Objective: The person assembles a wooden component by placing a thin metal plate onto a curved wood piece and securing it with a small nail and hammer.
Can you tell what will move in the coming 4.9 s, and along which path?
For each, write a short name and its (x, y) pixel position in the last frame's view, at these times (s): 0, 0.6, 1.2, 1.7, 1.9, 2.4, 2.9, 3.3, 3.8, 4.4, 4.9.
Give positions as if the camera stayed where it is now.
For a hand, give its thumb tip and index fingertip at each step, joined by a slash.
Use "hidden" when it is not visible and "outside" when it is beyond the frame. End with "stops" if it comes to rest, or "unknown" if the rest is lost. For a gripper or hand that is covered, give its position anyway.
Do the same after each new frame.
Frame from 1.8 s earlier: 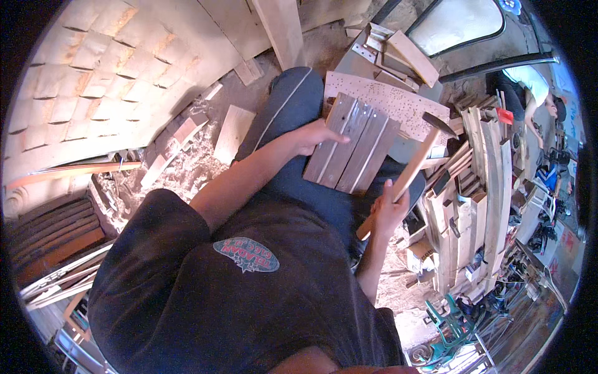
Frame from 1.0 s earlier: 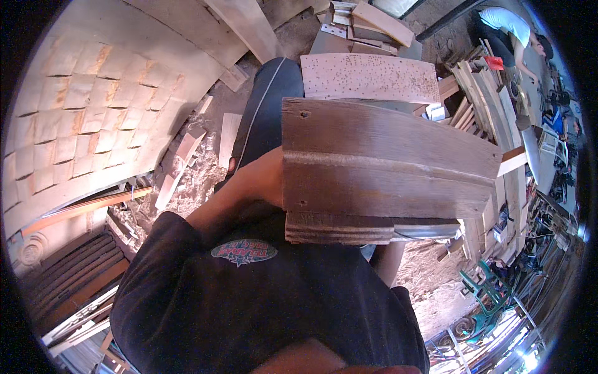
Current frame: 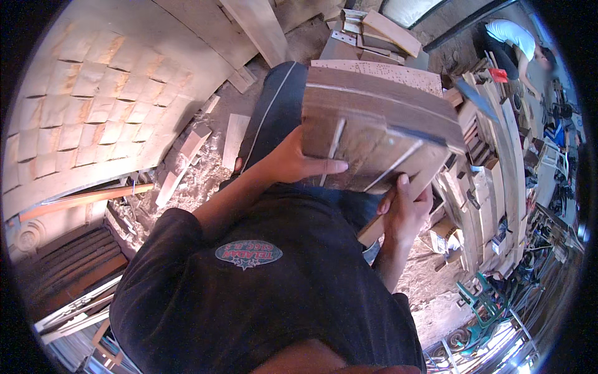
brown wooden assembly with shiny strip: (376, 136) (340, 142) (342, 128) (343, 119) (343, 119) (343, 123) (342, 122) (343, 125) (341, 125) (340, 117) (339, 118)
wooden-handled hammer: (430, 171) (391, 158) (390, 140) (388, 126) (388, 127) stops
left hand: (343, 171)/(347, 135) (335, 131)/(341, 130) (339, 112)/(340, 113) (328, 103)/(315, 97) (335, 86)/(318, 60) (352, 88)/(342, 75) (352, 84)/(343, 73) (353, 89)/(346, 74) (352, 91)/(326, 55) (331, 110)/(331, 110) (336, 110)/(336, 105)
right hand: (405, 174)/(404, 172) (378, 152)/(378, 150) (374, 138)/(376, 140) (373, 124)/(376, 128) (374, 124)/(376, 129) (372, 123)/(374, 128) (373, 120)/(375, 126) (373, 123)/(376, 128) stops

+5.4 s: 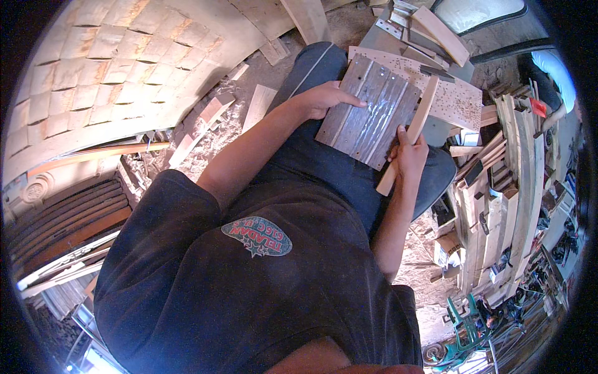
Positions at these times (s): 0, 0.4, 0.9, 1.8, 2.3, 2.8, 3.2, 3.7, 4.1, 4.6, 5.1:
left hand: (366, 105)/(369, 99) (365, 107)/(368, 98) (365, 106)/(368, 98) (366, 107)/(368, 98) (366, 108)/(368, 97) (357, 99)/(344, 85) (383, 89)/(379, 65) (382, 92)/(378, 71) stops

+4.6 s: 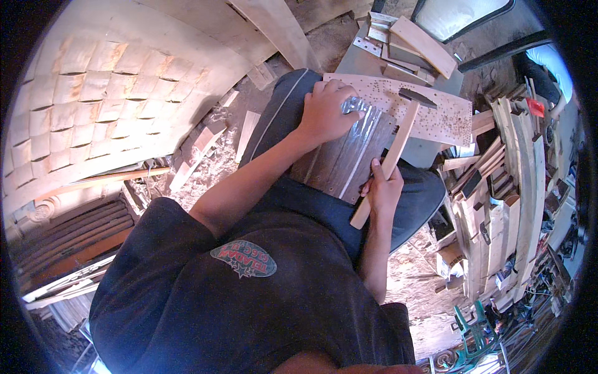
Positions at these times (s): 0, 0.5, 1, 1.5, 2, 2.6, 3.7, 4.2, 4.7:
wooden-handled hammer: (391, 161) (391, 161) (392, 163) (393, 161) (400, 176) (390, 173) (389, 172) (394, 177) (378, 174)
left hand: (358, 115)/(354, 97) (359, 118)/(355, 98) (360, 117)/(355, 97) (361, 117)/(355, 94) (363, 113)/(356, 93) (352, 109)/(329, 71) (338, 142)/(350, 132) stops
right hand: (375, 158)/(376, 162) (376, 158)/(376, 165) (379, 158)/(378, 164) (380, 157)/(378, 162) (389, 173)/(387, 178) (372, 166)/(379, 174) (370, 166)/(377, 173) (382, 171)/(380, 177) (369, 183)/(375, 191)

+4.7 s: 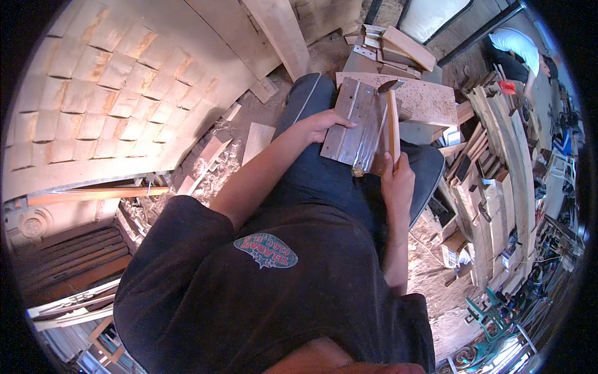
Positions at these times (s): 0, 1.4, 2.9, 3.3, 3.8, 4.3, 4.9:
wooden-handled hammer: (394, 145) (408, 143) (395, 150) (402, 149) (396, 153) stops
left hand: (356, 125)/(361, 121) (358, 126)/(364, 120) (357, 127)/(362, 123) (356, 126)/(362, 122) (355, 125)/(360, 121) (352, 118)/(353, 115) (375, 111)/(376, 93)
right hand: (388, 153)/(394, 161) (395, 151)/(399, 159) (387, 155)/(394, 166) (390, 153)/(398, 162) (378, 150)/(388, 155) (373, 150)/(382, 154) (389, 150)/(389, 157)

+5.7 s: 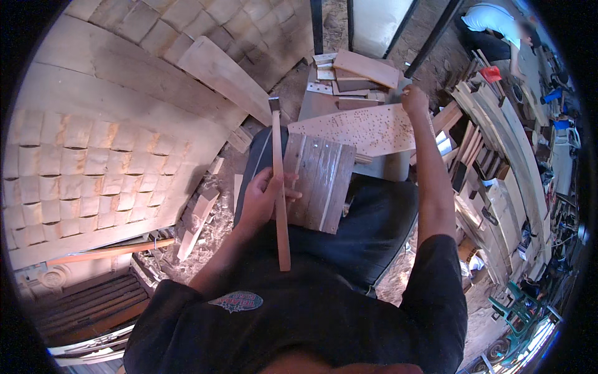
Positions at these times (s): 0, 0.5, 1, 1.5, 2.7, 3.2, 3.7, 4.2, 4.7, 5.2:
wooden-handled hammer: (279, 184) (265, 176) (264, 173) (282, 172) (304, 176) (304, 175) (318, 174) (403, 215) (376, 228) (369, 227)
small nail: hidden hidden hidden hidden hidden hidden (358, 172) (355, 158) (351, 147) (350, 151)
left hand: (279, 172)/(288, 175) (264, 167)/(274, 168) (265, 166)/(273, 168) (285, 166)/(291, 167) (309, 169)/(308, 169) (307, 169)/(307, 172) (322, 176)/(319, 174) (361, 175)/(359, 162) (351, 152)/(348, 145) (351, 154)/(347, 148)
right hand: (402, 91)/(406, 88) (402, 84)/(407, 86) (410, 91)/(409, 88) (432, 105)/(433, 97) (358, 156)/(358, 147) (358, 157)/(356, 147) (355, 184)/(363, 166) (379, 239)/(381, 233) (359, 249)/(359, 246) (354, 246)/(354, 245)

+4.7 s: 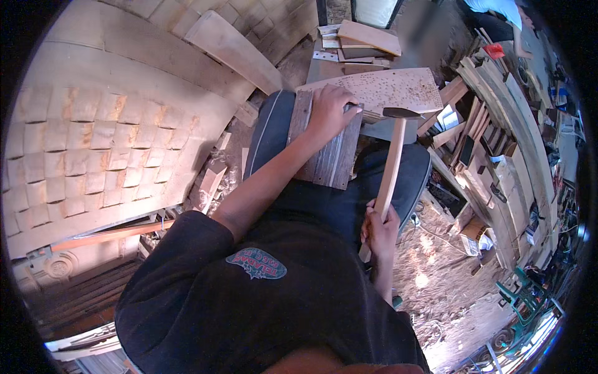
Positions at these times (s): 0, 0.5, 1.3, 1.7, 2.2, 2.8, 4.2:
wooden-handled hammer: (387, 185) (380, 184) (373, 171) (376, 173) (378, 175) (379, 176) (383, 171)
left hand: (358, 111)/(355, 104) (358, 112)/(354, 106) (360, 111)/(355, 106) (361, 113)/(358, 108) (363, 113)/(360, 109) (364, 113)/(360, 110) (339, 114)/(314, 86)
right hand: (371, 207)/(370, 204) (365, 204)/(365, 203) (363, 192)/(371, 184) (365, 190)/(374, 185) (366, 190)/(375, 191) (367, 189)/(374, 193) (374, 180)/(380, 182)

